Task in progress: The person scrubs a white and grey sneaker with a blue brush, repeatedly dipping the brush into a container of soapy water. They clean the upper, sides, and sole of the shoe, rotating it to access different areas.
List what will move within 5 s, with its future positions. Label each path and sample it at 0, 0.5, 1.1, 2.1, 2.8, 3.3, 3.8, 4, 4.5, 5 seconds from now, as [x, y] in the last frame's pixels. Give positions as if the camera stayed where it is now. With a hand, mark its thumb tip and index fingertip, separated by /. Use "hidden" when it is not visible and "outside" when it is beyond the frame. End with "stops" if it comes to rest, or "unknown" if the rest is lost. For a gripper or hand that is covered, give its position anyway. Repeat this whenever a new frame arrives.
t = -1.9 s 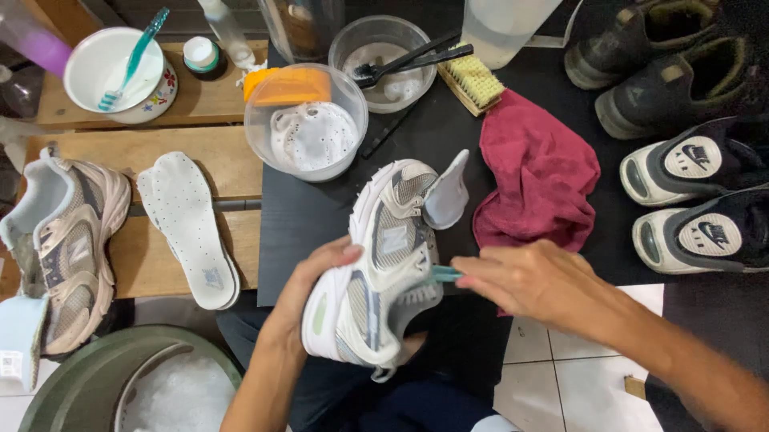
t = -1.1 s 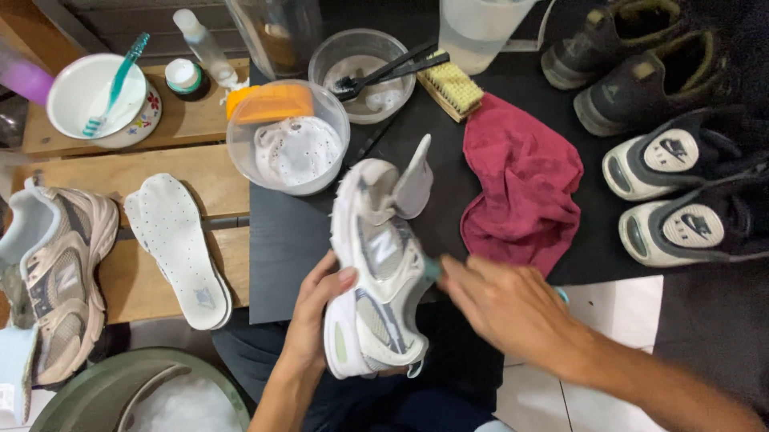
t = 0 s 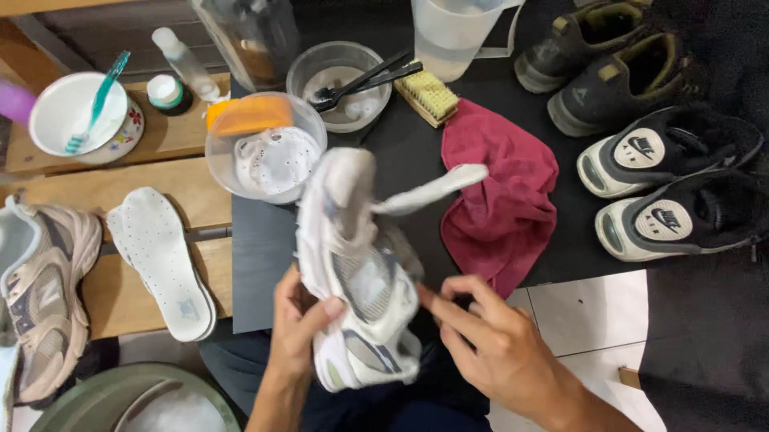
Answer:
white and grey sneaker: [357, 276] [369, 291] [375, 303] [381, 260] [371, 256] [381, 253] [385, 242] [388, 241] [389, 244] [381, 243]
light blue scrub brush: [421, 286] [441, 258] [462, 265] [477, 236] [473, 223] [467, 233] [467, 243] [453, 263] [462, 257] [463, 251]
left hand: [339, 303]/[335, 266] [345, 310]/[355, 268] [355, 296]/[380, 265] [368, 231]/[392, 229] [357, 229]/[367, 226] [365, 252]/[330, 182] [387, 279]/[391, 212] [388, 276]/[393, 209] [392, 280]/[395, 216] [383, 268]/[381, 205]
right hand: [445, 314]/[418, 291] [494, 277]/[444, 255] [504, 281]/[468, 255] [499, 241]/[449, 230] [486, 231]/[457, 220] [462, 241]/[433, 221] [454, 241]/[428, 231] [460, 264]/[415, 249] [455, 260]/[426, 238] [429, 260]/[434, 248]

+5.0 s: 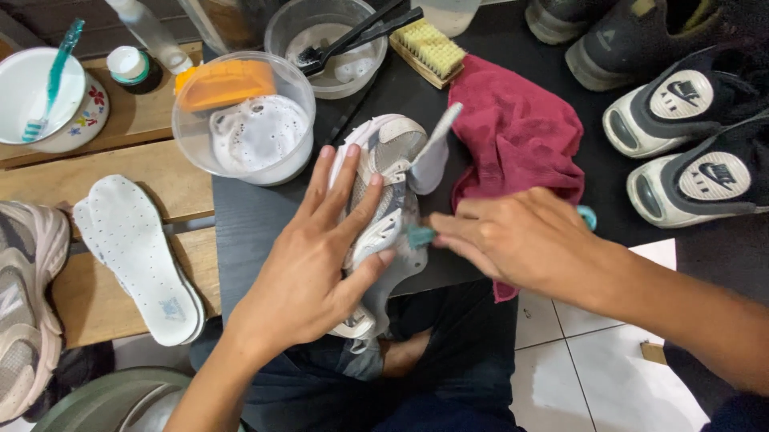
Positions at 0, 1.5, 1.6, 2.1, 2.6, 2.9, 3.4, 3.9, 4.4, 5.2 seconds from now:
light blue scrub brush: [481, 229] [495, 225] [504, 201] [489, 235] [479, 252] [464, 268] [476, 228] [497, 197] [463, 244] [499, 218]
left hand: [388, 252]/[383, 177] [412, 278]/[404, 198] [408, 269]/[402, 196] [409, 268]/[408, 197] [418, 272]/[394, 174] [407, 266]/[377, 162] [418, 277]/[374, 164] [410, 273]/[364, 160] [413, 280]/[361, 160] [406, 266]/[357, 156]
right hand: [441, 242]/[446, 227] [443, 245]/[443, 229] [443, 213]/[440, 190] [438, 249]/[453, 234] [431, 263]/[438, 246] [434, 295]/[411, 266] [432, 237]/[453, 247] [446, 206]/[452, 194] [398, 281]/[425, 264] [453, 217]/[468, 220]

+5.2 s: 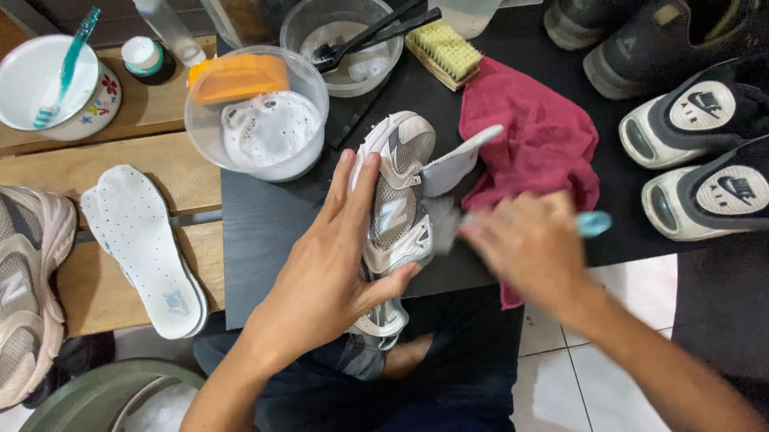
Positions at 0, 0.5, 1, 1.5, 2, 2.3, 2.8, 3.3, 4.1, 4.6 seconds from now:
white and grey sneaker: [393, 221] [387, 224] [391, 222] [386, 224] [371, 227] [369, 211] [385, 173] [399, 176] [383, 169] [382, 169]
light blue scrub brush: [511, 224] [398, 99] [320, 92] [334, 59] [318, 67] [335, 86] [508, 199] [532, 207] [513, 206] [506, 220]
left hand: [416, 270]/[371, 157] [407, 286]/[385, 189] [398, 299]/[392, 198] [427, 350]/[389, 193] [413, 335]/[356, 192] [395, 308]/[332, 197] [414, 259]/[350, 172] [437, 263]/[366, 174] [414, 247]/[348, 179] [403, 244]/[344, 175]
right hand: [463, 221]/[479, 224] [431, 122]/[404, 79] [300, 110]/[317, 109] [331, 71]/[330, 80] [298, 85]/[314, 67] [337, 87]/[352, 99] [509, 212]/[500, 191] [494, 218]/[508, 201] [497, 210]/[511, 191] [486, 222]/[504, 208]

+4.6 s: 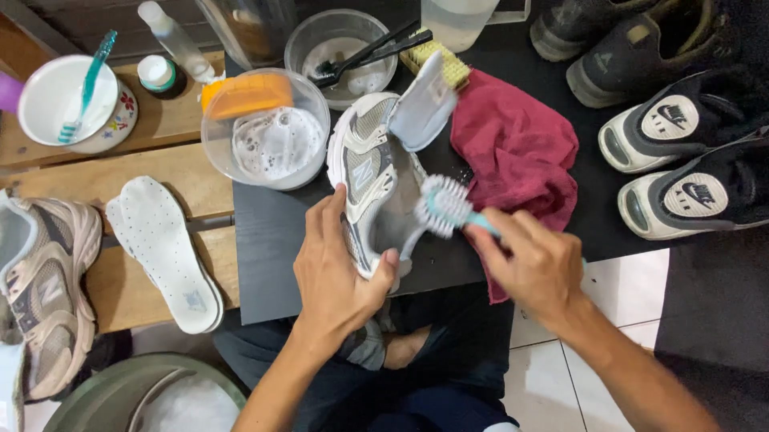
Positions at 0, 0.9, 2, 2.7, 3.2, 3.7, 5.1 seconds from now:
white and grey sneaker: [375, 182] [413, 206] [444, 242] [429, 231] [416, 202] [409, 153] [362, 137]
light blue scrub brush: [487, 224] [464, 270] [448, 321] [452, 309] [454, 307] [403, 278] [327, 278]
left hand: [394, 249]/[341, 188] [413, 289]/[381, 202] [428, 327]/[401, 250] [393, 295]/[382, 225] [338, 232]/[349, 199] [314, 205]/[333, 168] [222, 222]/[231, 156]
right hand: [469, 227]/[485, 214] [435, 281]/[442, 264] [449, 324]/[473, 344] [440, 286]/[442, 322] [450, 297]/[427, 287] [410, 301]/[395, 255] [342, 301]/[320, 266]

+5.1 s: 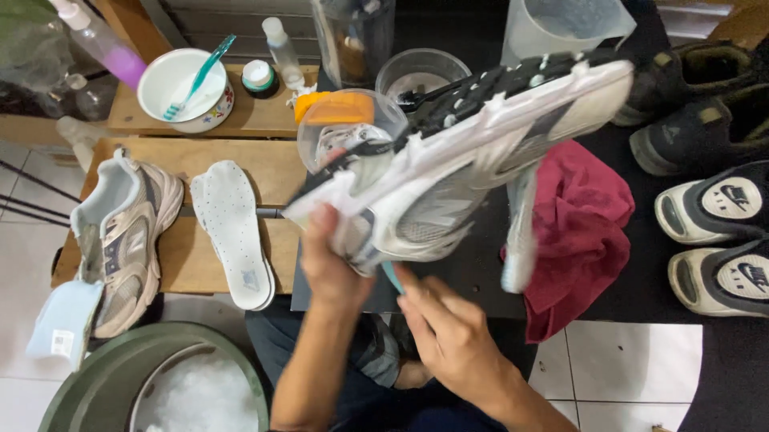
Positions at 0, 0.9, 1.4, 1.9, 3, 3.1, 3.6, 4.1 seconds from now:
white and grey sneaker: [457, 162] [483, 186] [511, 194] [472, 200] [485, 180] [497, 178] [501, 197] [505, 185]
light blue scrub brush: [395, 280] [418, 295] [438, 291] [442, 288] [428, 293] [440, 293] [453, 290] [476, 281]
left hand: [327, 211]/[337, 157] [373, 239]/[355, 177] [387, 242]/[366, 182] [359, 222]/[348, 159] [377, 237]/[350, 178] [374, 254]/[347, 178] [399, 242]/[370, 173] [405, 239]/[365, 160]
right hand: [403, 304]/[393, 267] [430, 317]/[417, 285] [440, 304]/[439, 282] [444, 303]/[439, 282] [438, 310]/[417, 275] [448, 304]/[444, 323] [462, 297]/[452, 323] [477, 289]/[462, 299]

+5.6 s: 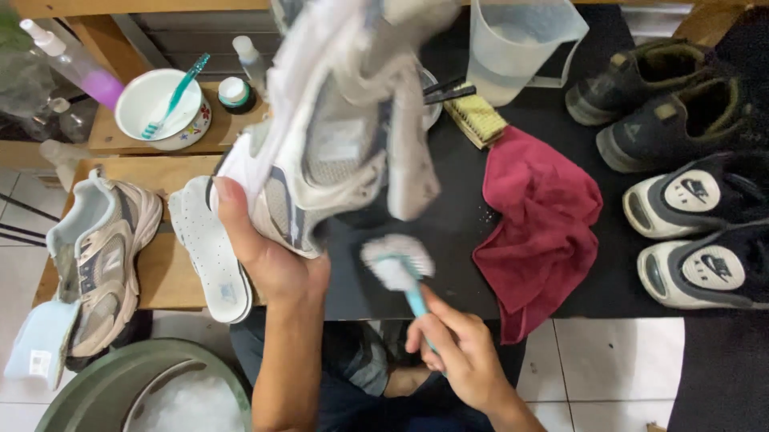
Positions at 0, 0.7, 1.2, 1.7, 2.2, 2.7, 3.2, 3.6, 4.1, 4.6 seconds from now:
white and grey sneaker: [336, 126] [354, 140] [398, 143] [229, 124] [215, 136] [209, 133] [209, 124] [224, 118] [301, 133] [398, 153]
light blue scrub brush: [413, 295] [359, 265] [372, 264] [402, 201] [352, 148] [350, 110] [368, 156] [389, 233] [332, 261] [432, 303]
left hand: [220, 186]/[256, 130] [239, 206]/[279, 149] [280, 202]/[284, 171] [134, 204]/[176, 144] [121, 219]/[155, 163] [131, 212]/[161, 157] [131, 206]/[171, 153] [159, 201]/[195, 155] [198, 190]/[233, 141] [282, 237]/[291, 196]
right hand: [425, 322]/[414, 283] [373, 286]/[359, 250] [382, 286]/[373, 251] [415, 230]/[405, 191] [350, 138]/[376, 155] [358, 119]/[374, 103] [374, 161]/[387, 162] [396, 231]/[370, 237] [353, 290]/[335, 255] [430, 300]/[413, 262]

